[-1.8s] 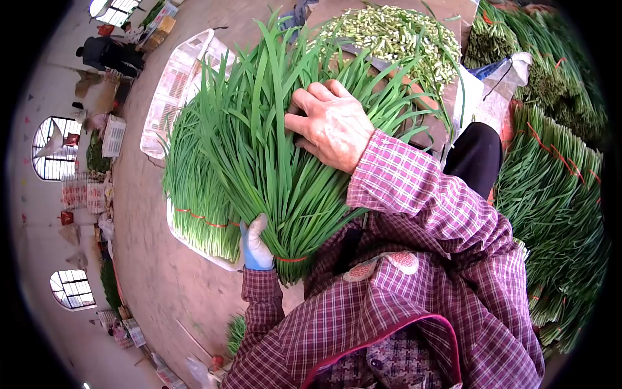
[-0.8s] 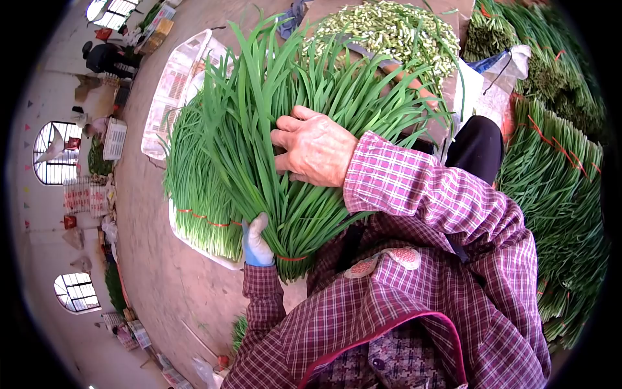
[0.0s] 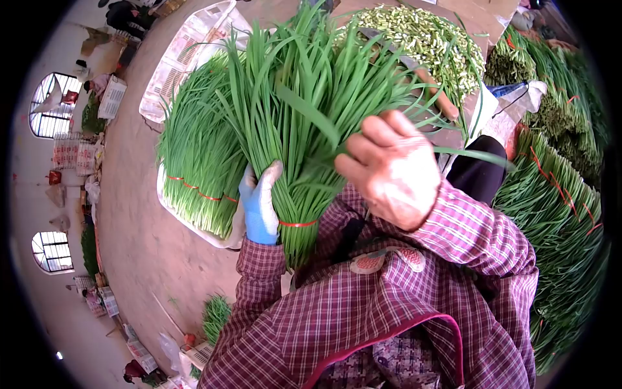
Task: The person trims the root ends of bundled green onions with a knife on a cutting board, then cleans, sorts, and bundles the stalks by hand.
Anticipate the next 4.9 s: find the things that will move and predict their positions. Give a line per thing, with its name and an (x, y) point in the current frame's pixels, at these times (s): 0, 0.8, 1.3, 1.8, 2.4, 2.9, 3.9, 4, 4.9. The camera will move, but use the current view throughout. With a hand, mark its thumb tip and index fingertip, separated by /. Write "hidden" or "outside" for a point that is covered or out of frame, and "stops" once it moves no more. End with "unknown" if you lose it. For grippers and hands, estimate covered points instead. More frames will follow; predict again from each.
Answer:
green onion bundle with red tie: (292, 136) (292, 141) (297, 137) (293, 133) (298, 138) (301, 141) (295, 136) (311, 134) (309, 139)
left hand: (271, 166)/(268, 151) (277, 173)/(270, 154) (265, 186)/(262, 168) (239, 196)/(235, 174) (242, 196)/(245, 171) (241, 196)/(248, 172) (251, 195)/(251, 172) (252, 195)/(251, 172) (257, 196)/(257, 172)
right hand: (355, 180)/(356, 172) (313, 143)/(301, 117) (341, 164)/(343, 138) (355, 155)/(365, 139) (353, 105)/(366, 89) (338, 116)/(349, 106) (439, 66)/(444, 52) (408, 82)/(417, 74) (364, 83)/(370, 68)

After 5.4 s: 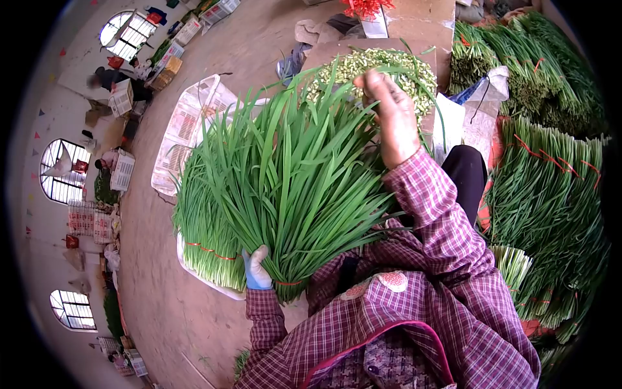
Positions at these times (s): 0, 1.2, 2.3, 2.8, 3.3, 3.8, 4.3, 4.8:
green onion bundle with red tie: (290, 196) (290, 196) (282, 199) (282, 196) (231, 170) (324, 137) (272, 161) (264, 160)
left hand: (260, 249)/(260, 238) (255, 251)/(254, 230) (244, 252)/(255, 229) (242, 246)/(251, 226) (201, 183)/(207, 167) (235, 218)/(274, 207) (242, 182)/(253, 170) (255, 190)/(260, 169)
right hand: (367, 74)/(354, 82) (368, 66)/(368, 80) (307, 165)/(312, 151) (342, 100)/(344, 107) (295, 217)/(309, 171) (353, 144)/(321, 152) (310, 180)/(296, 184) (296, 151)/(307, 144)

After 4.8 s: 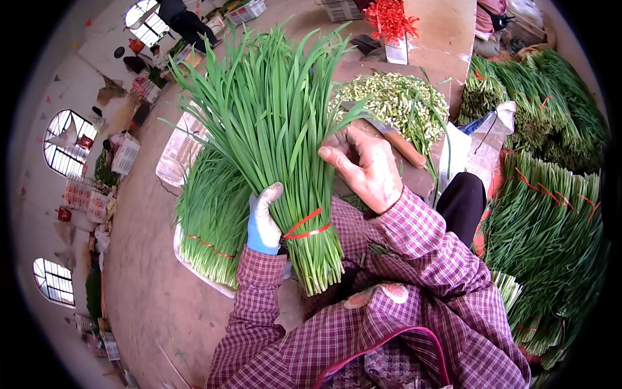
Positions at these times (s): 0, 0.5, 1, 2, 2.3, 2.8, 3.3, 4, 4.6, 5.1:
green onion bundle with red tie: (287, 160) (282, 162) (267, 160) (256, 174) (269, 194) (284, 204) (289, 203) (303, 206) (317, 215) (320, 204)
left hand: (275, 188)/(281, 169) (266, 185)/(274, 171) (252, 201)/(259, 185) (233, 225)/(237, 210) (253, 239)/(250, 222) (268, 253)/(269, 233) (275, 251)/(271, 234) (291, 258)/(287, 231) (309, 250)/(299, 222) (312, 250)/(300, 222)
right hand: (326, 154)/(335, 150) (325, 196)/(323, 191) (313, 138)/(312, 127) (322, 119)/(331, 114) (335, 132)/(343, 119) (306, 145)/(319, 135) (343, 102)/(347, 109) (305, 136)/(305, 130) (301, 164)/(315, 150) (315, 129)/(324, 129)

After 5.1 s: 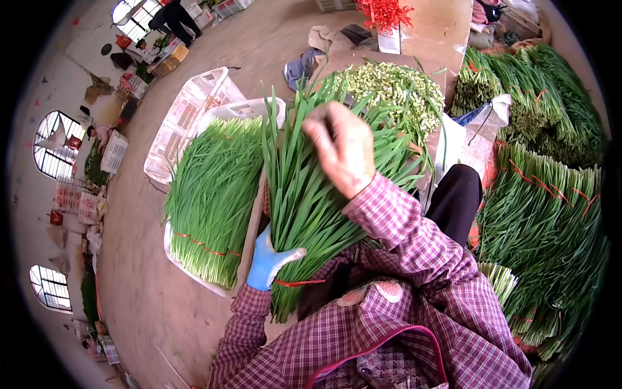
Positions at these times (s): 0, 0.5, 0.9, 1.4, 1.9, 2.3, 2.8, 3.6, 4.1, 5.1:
green onion bundle with red tie: (313, 199) (327, 199) (319, 199) (277, 217) (283, 212) (280, 211) (289, 213) (298, 214) (300, 216) (304, 216)
left hand: (306, 247)/(293, 219) (312, 252)/(298, 221) (304, 251)/(289, 221) (250, 248)/(259, 234) (255, 248)/(254, 233) (247, 240)/(253, 226) (260, 242)/(257, 228) (274, 240)/(269, 226) (274, 241)/(270, 229) (278, 241)/(274, 227)
right hand: (308, 121)/(318, 120) (326, 110)/(343, 98) (372, 48)/(365, 53) (335, 230)/(338, 215) (341, 203)/(343, 181) (319, 230)/(317, 207) (315, 207)/(311, 193) (294, 181)/(293, 168) (294, 189)/(287, 172) (290, 203)/(297, 196)

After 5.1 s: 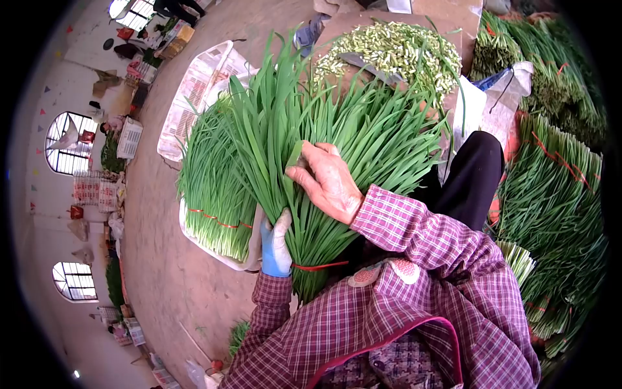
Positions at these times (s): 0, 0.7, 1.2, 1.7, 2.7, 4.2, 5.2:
green onion bundle with red tie: (309, 185) (313, 185) (311, 183) (288, 174) (293, 170) (285, 174) (263, 174)
left hand: (283, 213)/(281, 197) (288, 212)/(288, 197) (282, 212)/(278, 197) (245, 210)/(241, 196) (244, 213)/(240, 195) (244, 212)/(243, 195) (226, 205)/(221, 187)
right hand: (292, 172)/(299, 163) (306, 137)/(309, 120) (297, 130)/(304, 115) (382, 77)/(386, 76) (361, 111)/(360, 91) (342, 136)/(338, 118) (341, 201)/(329, 176)

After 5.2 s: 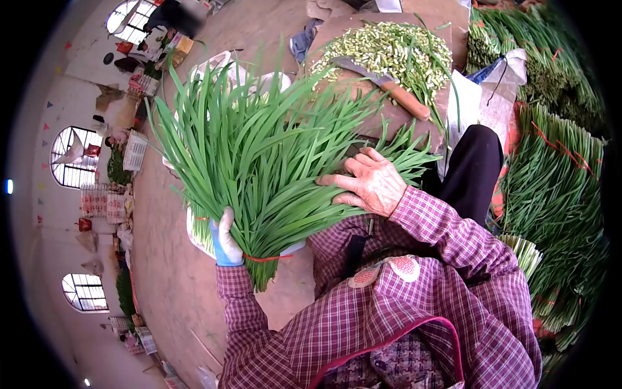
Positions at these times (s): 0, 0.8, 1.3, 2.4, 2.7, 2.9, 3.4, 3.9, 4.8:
green onion bundle with red tie: (260, 180) (264, 180) (266, 181) (277, 183) (282, 181) (283, 180) (294, 187) (303, 189) (276, 173)
left hand: (227, 211)/(223, 195) (234, 210)/(233, 196) (233, 210)/(233, 198) (248, 201)/(251, 187) (251, 201)/(258, 187) (253, 203)/(258, 189) (267, 204)/(270, 193) (279, 210)/(279, 196) (242, 193)/(244, 181)
right hand: (336, 203)/(323, 179) (301, 153)/(302, 140) (303, 150)/(305, 134) (294, 179)/(298, 166) (298, 162)/(301, 151) (305, 147)/(308, 135) (303, 168)/(308, 158) (333, 104)/(340, 98) (301, 171)/(301, 159)

